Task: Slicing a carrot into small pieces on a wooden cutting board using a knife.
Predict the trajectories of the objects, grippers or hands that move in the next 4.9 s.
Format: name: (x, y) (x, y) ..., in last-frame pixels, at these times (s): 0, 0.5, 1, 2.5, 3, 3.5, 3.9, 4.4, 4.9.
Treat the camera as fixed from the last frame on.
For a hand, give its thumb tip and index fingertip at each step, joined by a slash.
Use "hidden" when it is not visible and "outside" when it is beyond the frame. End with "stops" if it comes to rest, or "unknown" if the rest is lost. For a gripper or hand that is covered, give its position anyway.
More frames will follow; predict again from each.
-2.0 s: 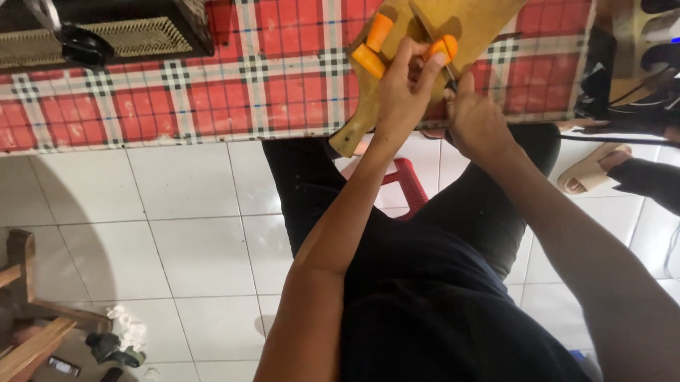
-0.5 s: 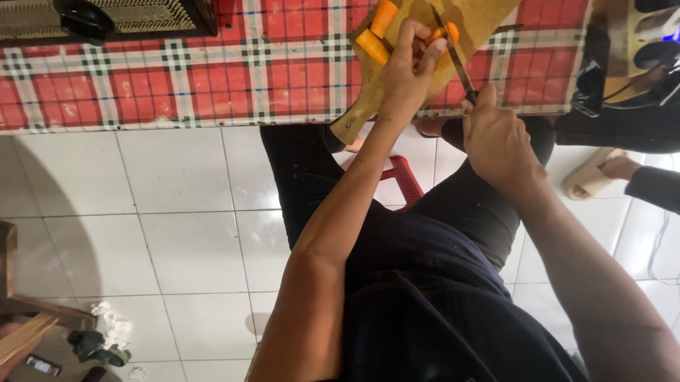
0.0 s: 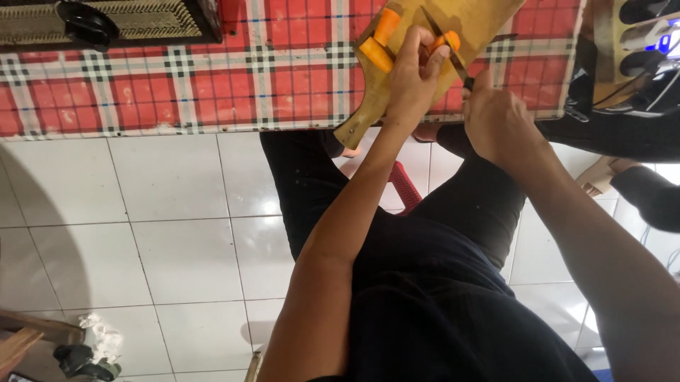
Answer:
black-handled knife: (457, 64) (456, 65) (452, 66) (451, 74) (456, 74) (450, 73) (445, 74) (453, 60) (443, 68)
orange carrot piece: (446, 44) (446, 43) (446, 43) (449, 42) (448, 42) (447, 42) (447, 44) (443, 44) (439, 30)
left hand: (446, 46)/(435, 54) (446, 46)/(434, 52) (445, 48)/(436, 49) (446, 48)/(435, 50) (443, 48)/(433, 49) (444, 49)/(434, 49) (443, 48)/(434, 49) (441, 42)/(427, 48) (406, 47)/(401, 38)
right hand: (464, 94)/(479, 103) (459, 90)/(475, 93) (459, 88)/(467, 92) (452, 95)/(458, 108) (457, 96)/(464, 114) (451, 96)/(456, 108) (442, 93)/(451, 86) (456, 81)/(461, 79) (448, 112)/(455, 93)

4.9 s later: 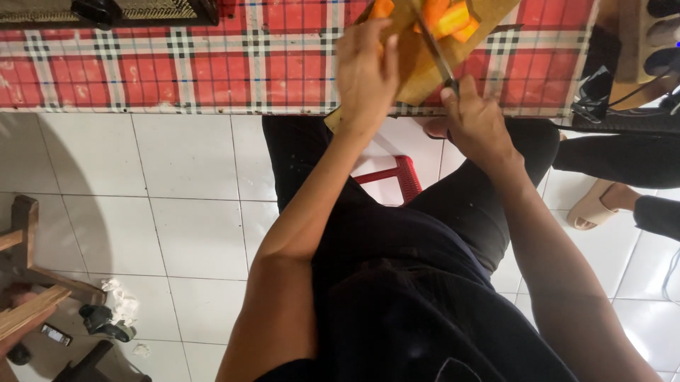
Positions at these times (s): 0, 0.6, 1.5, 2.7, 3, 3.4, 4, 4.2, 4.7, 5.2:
black-handled knife: (438, 58) (458, 37) (509, 26) (499, 78) (444, 83) (418, 90) stops
tapered orange carrot chunk: (381, 8) (385, 6) hidden (312, 14) stops
orange carrot piece: (429, 18) hidden hidden hidden (385, 51) (382, 56) (395, 69) stops
left hand: (394, 35)/(392, 25) (385, 15)/outside (328, 8)/(319, 14) (467, 15)/(458, 36) (398, 61)/(382, 59) (392, 76)/(362, 44) (401, 82)/(375, 62) stops
right hand: (442, 105)/(449, 86) (462, 65)/(474, 54) (495, 32)/(503, 21) (468, 108)/(475, 114) (442, 122)/(444, 128) (431, 134)/(431, 133) (427, 128)/(433, 132) (426, 129)/(437, 134) (428, 128)/(445, 136) (429, 127)/(446, 135)

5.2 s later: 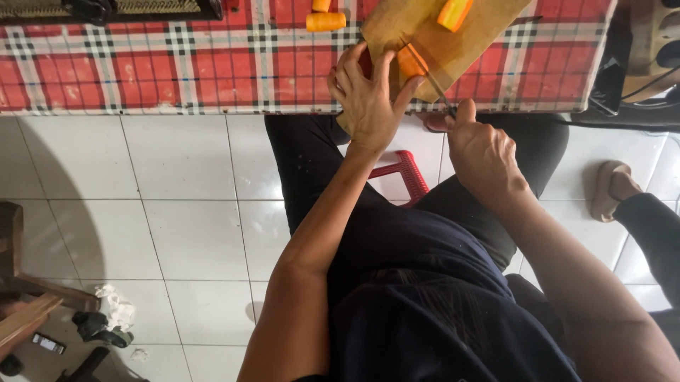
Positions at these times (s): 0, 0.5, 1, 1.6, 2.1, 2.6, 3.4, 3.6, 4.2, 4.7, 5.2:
black-handled knife: (435, 84) (433, 89) (432, 87) (433, 86) (433, 82) (429, 77) (439, 70) (455, 78) (438, 82) (441, 83) (434, 86)
left hand: (421, 77)/(392, 52) (332, 163)/(335, 157) (408, 108)/(381, 68) (418, 76)/(393, 53) (418, 75)/(392, 52) (413, 75)/(394, 52) (427, 85)/(392, 54) (440, 77)/(392, 72) (405, 75)/(397, 56) (412, 79)/(401, 67) (414, 80)/(401, 76)
right hand: (447, 122)/(466, 131) (443, 128)/(463, 125) (441, 126)/(462, 134) (445, 126)/(460, 128) (448, 124)/(465, 131) (435, 119)/(463, 125) (442, 117)/(452, 122) (455, 122)/(462, 127) (442, 120)/(457, 124) (446, 120)/(462, 127) (440, 122)/(461, 130)

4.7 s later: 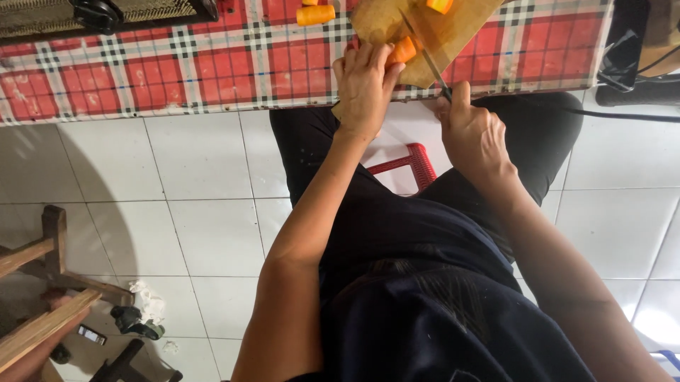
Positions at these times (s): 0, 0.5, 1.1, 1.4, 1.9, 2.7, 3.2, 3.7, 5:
black-handled knife: (431, 66) (425, 69) (417, 59) (415, 65) (416, 68) (410, 60) (412, 70) (410, 68) (400, 66)
left hand: (403, 64)/(391, 52) (404, 64)/(391, 61) (403, 64)/(390, 55) (404, 64)/(388, 57) (404, 69)/(386, 52) (393, 68)/(383, 62) (392, 69)/(381, 71) stops
right hand: (439, 103)/(456, 109) (433, 105)/(456, 113) (430, 93)/(440, 87) (426, 101)/(444, 106) (427, 106)/(447, 110) (424, 91)/(435, 79) (424, 105)/(440, 104) (425, 104)/(441, 105) (414, 101)/(430, 84)

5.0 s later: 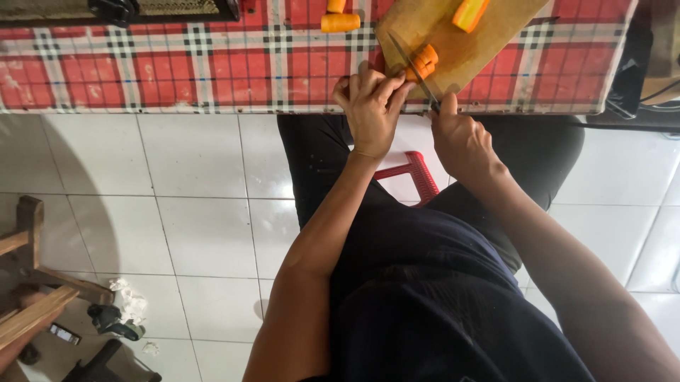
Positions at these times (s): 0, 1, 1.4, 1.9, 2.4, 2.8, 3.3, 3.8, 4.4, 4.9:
black-handled knife: (420, 81) (439, 109) (449, 66) (435, 85) (427, 88) (428, 90) (431, 89) (430, 90) (420, 74) (443, 77)
orange carrot piece: (422, 63) (442, 49) (450, 43) stops
carrot slab with yellow core: (470, 14) (433, 39) (420, 49) (411, 67) (412, 67) (412, 66) (412, 66) (412, 66) (409, 61) (411, 57)
left hand: (412, 85)/(403, 83) (477, 7)/(479, 2) (420, 51)/(414, 56) (417, 90)/(389, 54) (417, 88)/(392, 57) (417, 86)/(393, 57) (418, 87)/(394, 57) (418, 87)/(395, 58) (414, 84)/(395, 60) (424, 70)/(391, 48)
right hand: (432, 117)/(447, 100) (439, 122)/(453, 116) (460, 96)/(470, 89) (443, 120)/(456, 120) (431, 124)/(450, 124) (431, 122)/(451, 124) (434, 124)/(456, 127) (434, 125)/(453, 122) (429, 111)/(443, 109) (451, 123)/(461, 129)

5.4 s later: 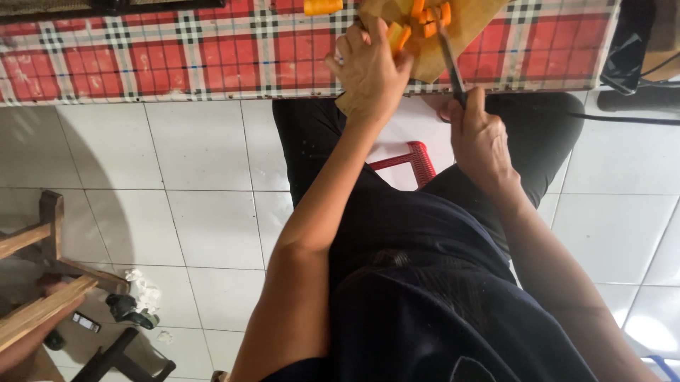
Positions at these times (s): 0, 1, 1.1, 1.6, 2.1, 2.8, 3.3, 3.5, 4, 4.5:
black-handled knife: (449, 62) (426, 68) (426, 67) (420, 63) (420, 66) (415, 56) (418, 67) (413, 62) (408, 65) (406, 61)
carrot slab with yellow core: (397, 37) (401, 53) (401, 52) (402, 51) (403, 47) (403, 43) stops
left hand: (408, 49)/(380, 33) (402, 66)/(384, 56) (402, 66)/(384, 55) (402, 66)/(386, 54) (405, 62)/(387, 49) (399, 65)/(385, 51) stops
right hand: (455, 106)/(464, 113) (437, 107)/(455, 111) (438, 107)/(455, 111) (426, 98)/(445, 100) (428, 102)/(448, 108) (424, 94)/(445, 74) (421, 101)/(443, 100) (421, 97)/(442, 88) (414, 100)/(436, 95) (420, 95)/(436, 87)

